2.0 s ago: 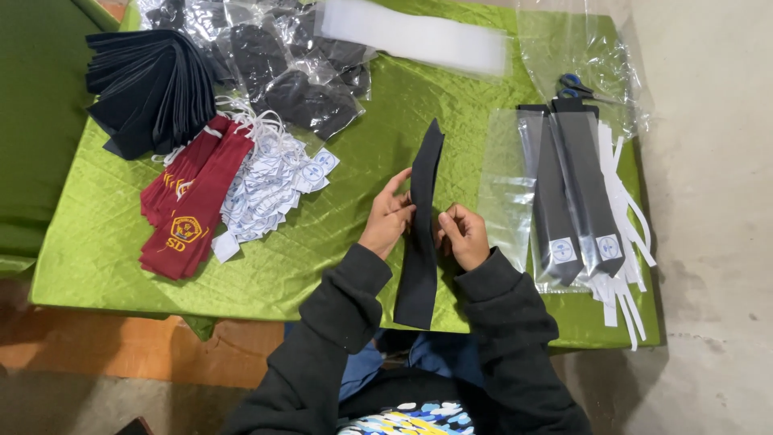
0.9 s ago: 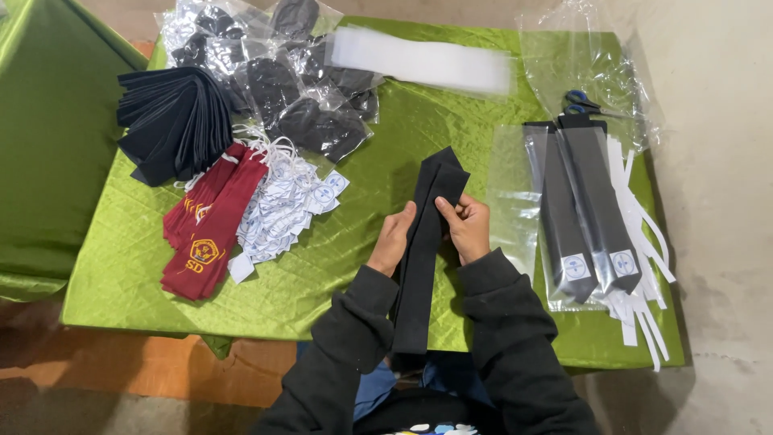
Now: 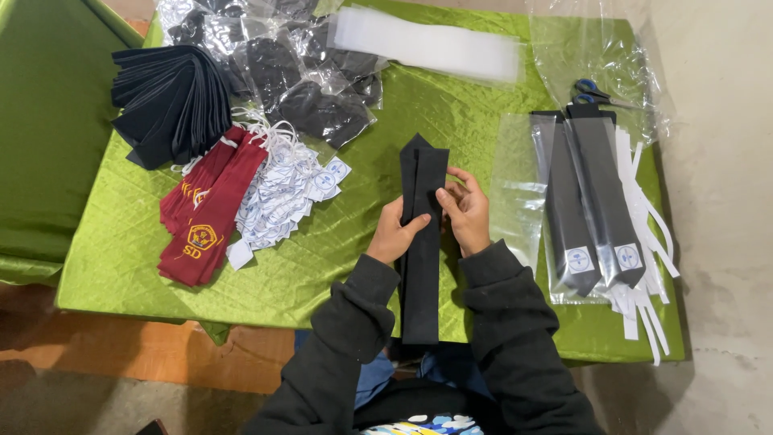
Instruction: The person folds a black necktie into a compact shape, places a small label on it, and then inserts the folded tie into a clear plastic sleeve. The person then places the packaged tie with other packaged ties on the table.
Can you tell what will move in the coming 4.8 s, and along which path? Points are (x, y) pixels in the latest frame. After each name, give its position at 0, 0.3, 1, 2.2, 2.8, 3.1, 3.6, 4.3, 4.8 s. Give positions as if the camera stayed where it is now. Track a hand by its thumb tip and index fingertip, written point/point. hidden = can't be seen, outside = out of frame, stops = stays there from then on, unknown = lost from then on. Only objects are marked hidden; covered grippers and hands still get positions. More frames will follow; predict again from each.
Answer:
black necktie: (422, 242) (420, 241) (421, 237) (390, 215) (419, 223) (421, 223) (420, 238) (429, 273) (421, 273)
left hand: (433, 212)/(437, 202) (402, 193)/(423, 188) (422, 203)/(414, 170) (376, 182)/(364, 158) (404, 191)/(406, 176) (405, 191)/(413, 175) (417, 194)/(425, 181) (440, 235)/(441, 226) (440, 243)/(442, 233)
right hand: (444, 188)/(447, 175) (428, 192)/(427, 198) (430, 195)/(437, 172) (407, 222)/(409, 223) (413, 209)/(416, 212) (412, 199)/(409, 204) (410, 210)/(413, 225) (439, 182)/(434, 209) (417, 192)/(424, 206)

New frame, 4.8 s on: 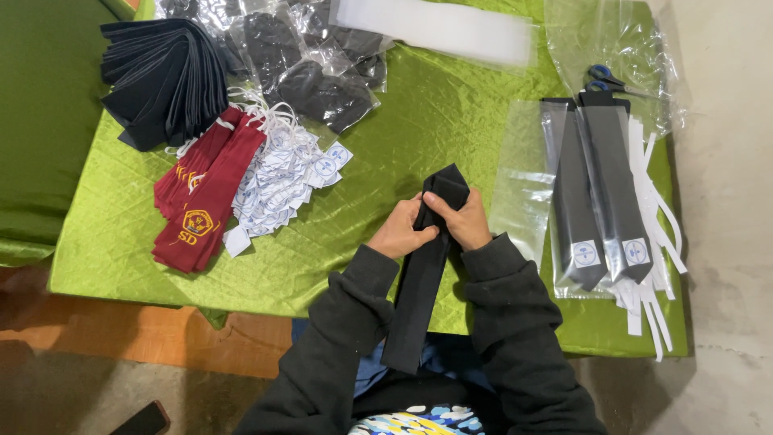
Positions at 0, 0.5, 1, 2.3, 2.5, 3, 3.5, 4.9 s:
black necktie: (423, 263) (419, 200) (420, 188) (428, 178) (418, 183) (423, 193) (442, 204) (465, 187)
left hand: (443, 233)/(445, 223) (414, 185)/(417, 199) (403, 185)/(401, 164) (415, 191)/(418, 159) (431, 194)/(433, 171) (426, 201)/(433, 176) (453, 229)/(453, 218) (442, 264)/(457, 199)
right hand: (422, 180)/(428, 196) (421, 193)/(419, 182) (425, 191)/(428, 198) (444, 188)/(436, 150) (436, 195)/(416, 162) (433, 192)/(444, 155) (441, 184)/(461, 143) (472, 169)/(467, 149)

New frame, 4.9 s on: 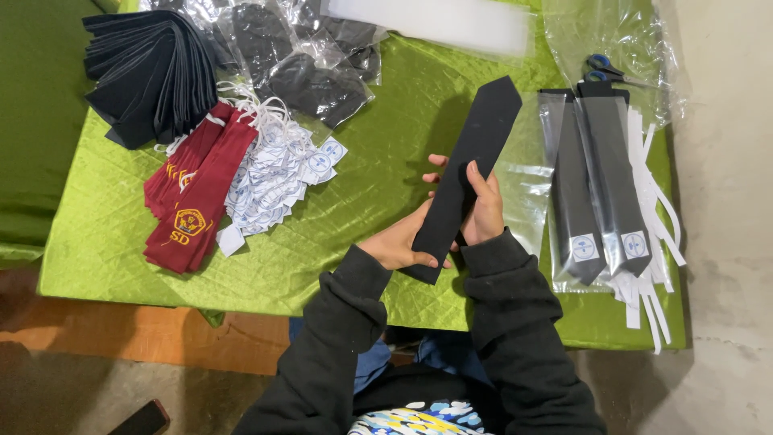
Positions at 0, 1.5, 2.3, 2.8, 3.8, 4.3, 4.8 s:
black necktie: (463, 181) (439, 197) (423, 225) (422, 228) (431, 229) stops
left hand: (440, 260)/(454, 194) (424, 302)/(416, 273) (386, 272)/(374, 234) (425, 186)/(424, 187) unknown
right hand: (470, 163)/(464, 142) (436, 178)/(431, 172) (458, 158)/(436, 169) (448, 157)/(440, 175) (460, 166)/(446, 181) stops

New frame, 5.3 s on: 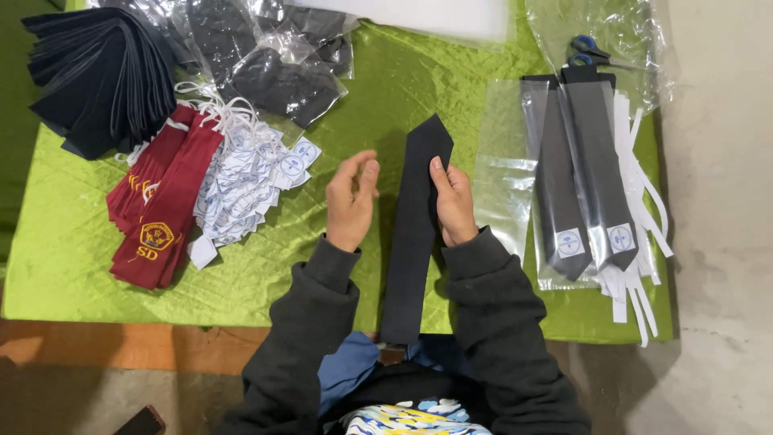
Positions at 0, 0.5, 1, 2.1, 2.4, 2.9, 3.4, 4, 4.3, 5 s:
black necktie: (413, 230) (404, 229) (419, 231) (414, 210) (411, 233) (404, 245) (398, 237) (424, 210) (413, 200) (413, 207)
left hand: (372, 166)/(373, 156) (395, 183)/(398, 181) (396, 181)/(405, 171) (405, 189)/(408, 158) (411, 210)/(424, 181) (410, 217)/(426, 210) (400, 184)/(405, 199) (416, 207)/(420, 203) (410, 193)/(402, 207) (399, 193)/(401, 204)
right hand: (440, 162)/(424, 181) (413, 155)/(407, 175) (422, 163)/(422, 181) (411, 159)/(412, 178) (425, 156)/(427, 176) (440, 150)/(433, 179) (398, 170)/(407, 184) (430, 152)/(423, 182) (412, 160)/(412, 180) (436, 163)/(419, 185)

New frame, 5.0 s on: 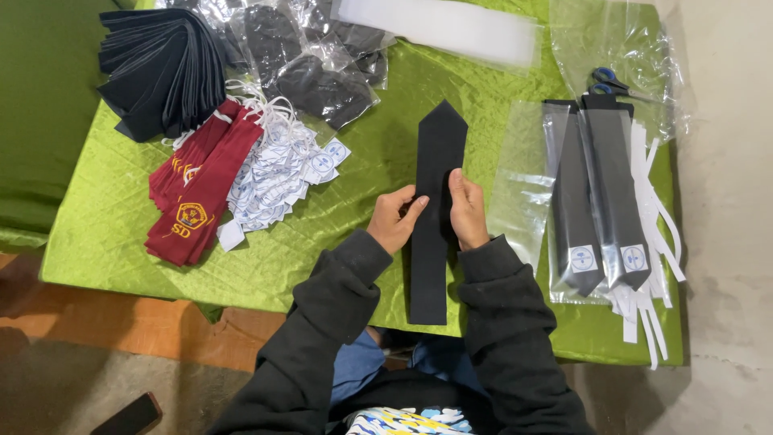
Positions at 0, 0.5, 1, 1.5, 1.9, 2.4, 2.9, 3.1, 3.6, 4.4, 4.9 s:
black necktie: (434, 214) (433, 211) (431, 219) (435, 225) (437, 229) (444, 235) (439, 240) (438, 238) (439, 238) (431, 245) (431, 243)
small white label with blue emblem: hidden hidden hidden hidden hidden hidden hidden hidden (444, 171) (445, 196) (445, 194)
clear plastic sleeve: (524, 185) (524, 185) (518, 192) (489, 171) (479, 155) stops
left hand: (421, 200)/(422, 210) (422, 198)/(430, 177) (424, 203)/(428, 170) (429, 209)/(432, 174) (438, 216)/(436, 179) (325, 170)/(320, 161) (327, 170)/(316, 171) (319, 161)/(318, 168) (444, 182)/(442, 176) (433, 177)/(418, 148) (442, 195)/(438, 170)
right hand: (458, 175)/(441, 194) (486, 172)/(475, 167) (486, 278)/(496, 259) (474, 248)/(477, 234) (460, 179)/(457, 179) (463, 180)/(463, 178) (459, 184)/(461, 161) (456, 184)/(457, 160) (461, 181)/(483, 141) (441, 184)/(444, 180) (442, 186)/(464, 154)

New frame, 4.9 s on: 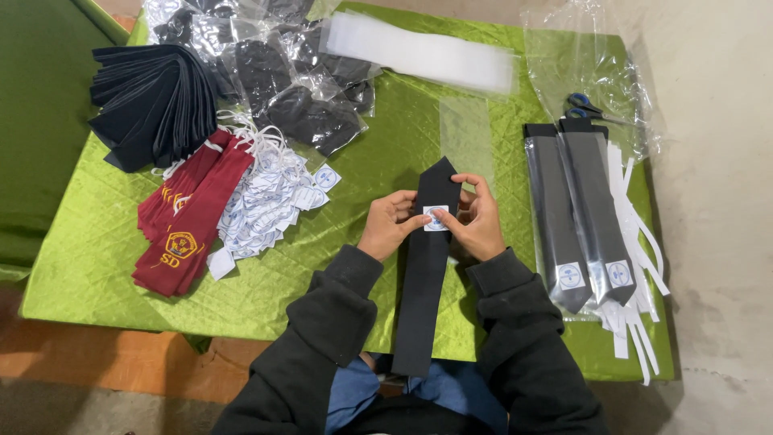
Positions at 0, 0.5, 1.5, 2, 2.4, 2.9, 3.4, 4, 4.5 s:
clear plastic sleeve: (466, 178) (466, 178) (466, 178) (468, 175) (464, 166) (461, 167) (458, 165) (452, 167) (468, 164)
right hand: (433, 210)/(453, 178) (432, 215)/(445, 189) (468, 194)/(483, 196) (465, 189)/(472, 182) (458, 200)/(469, 162) (460, 191)/(462, 177) (458, 200)/(450, 164) (454, 189)/(458, 182) (462, 171)/(459, 168)

